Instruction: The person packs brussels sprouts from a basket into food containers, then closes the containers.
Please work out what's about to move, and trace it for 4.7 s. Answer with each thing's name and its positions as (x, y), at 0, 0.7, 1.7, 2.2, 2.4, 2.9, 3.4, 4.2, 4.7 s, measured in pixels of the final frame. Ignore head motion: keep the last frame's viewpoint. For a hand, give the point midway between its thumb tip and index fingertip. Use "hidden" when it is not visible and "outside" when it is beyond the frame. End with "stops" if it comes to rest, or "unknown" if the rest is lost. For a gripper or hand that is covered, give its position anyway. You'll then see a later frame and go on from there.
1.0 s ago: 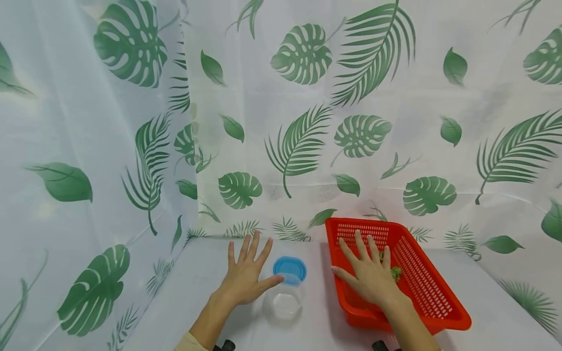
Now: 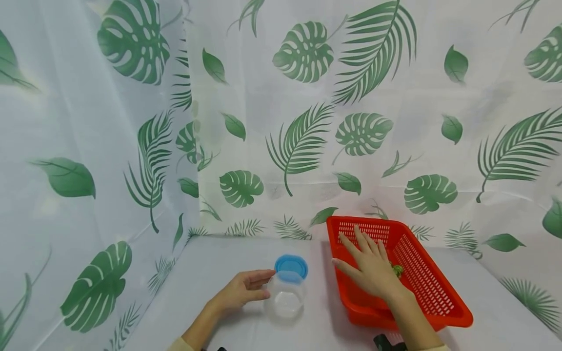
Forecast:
right hand: (346, 248) (349, 239) (360, 213) (362, 219) (362, 225) (360, 238) (364, 245) (368, 254) (370, 259)

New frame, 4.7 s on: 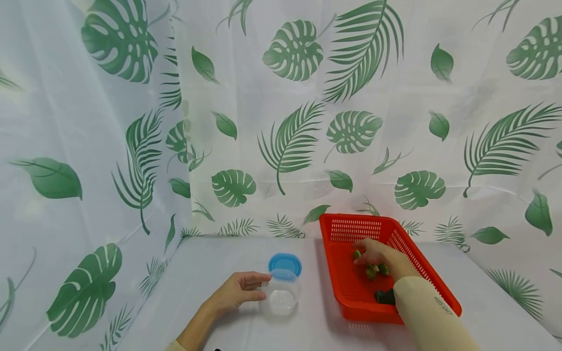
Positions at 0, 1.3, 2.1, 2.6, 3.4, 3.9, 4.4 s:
green brussels sprout: (357, 254) (358, 263) (351, 249) (344, 236) (335, 224) (328, 221) (319, 224)
right hand: (362, 255) (363, 261) (356, 249) (350, 234) (342, 223) (336, 221) (328, 224)

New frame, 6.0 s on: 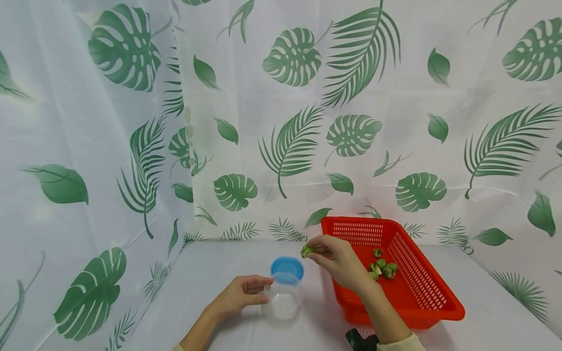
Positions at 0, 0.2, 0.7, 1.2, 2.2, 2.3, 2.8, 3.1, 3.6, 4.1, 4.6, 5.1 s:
green brussels sprout: (306, 252) (303, 255) (296, 261) (292, 269) (283, 281) (282, 282) (280, 284) (279, 287) (278, 291) (277, 293) stops
right hand: (316, 252) (313, 254) (305, 263) (299, 270) (290, 282) (290, 282) (288, 284) (286, 286) (285, 290) stops

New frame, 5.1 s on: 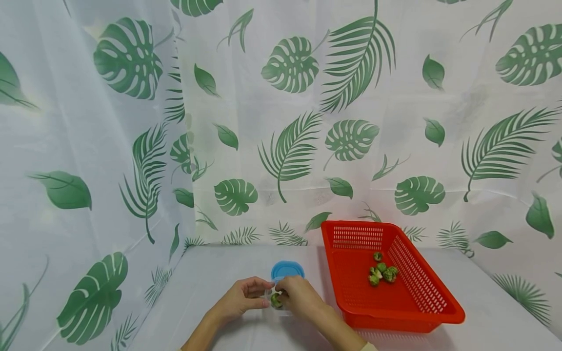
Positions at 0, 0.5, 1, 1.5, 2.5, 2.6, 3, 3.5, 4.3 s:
right hand: (285, 295) (290, 283) (293, 276) (296, 258) (325, 226) (328, 225) (338, 224) (350, 224) (360, 228)

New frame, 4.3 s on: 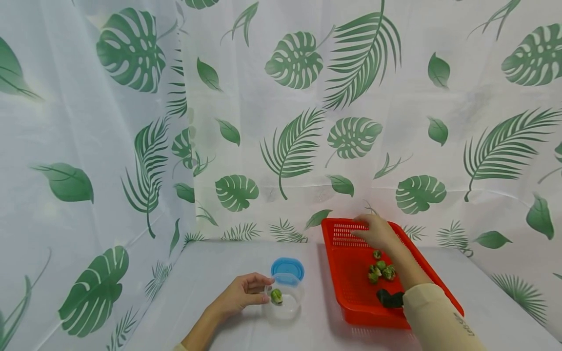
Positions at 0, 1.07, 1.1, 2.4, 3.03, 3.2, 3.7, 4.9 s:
right hand: (361, 226) (372, 242) (372, 242) (376, 256) (376, 262) (376, 263) (377, 266) (379, 268)

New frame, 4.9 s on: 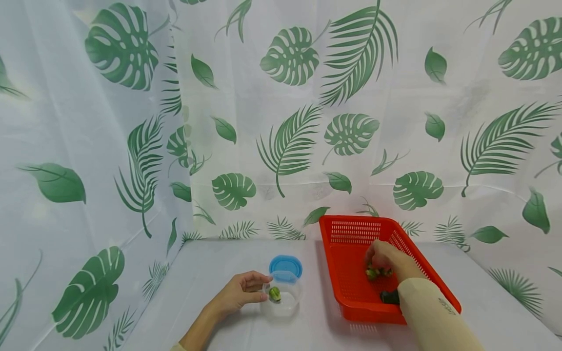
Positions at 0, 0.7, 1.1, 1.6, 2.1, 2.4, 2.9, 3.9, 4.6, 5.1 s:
pale green brussels sprout: (371, 267) (370, 265) (370, 263) (368, 259) (365, 254) (359, 248) (354, 238) (336, 228) (325, 224) (318, 226)
right hand: (377, 264) (375, 262) (374, 259) (371, 254) (369, 250) (364, 244) (359, 234) (343, 224) (332, 220) (325, 223)

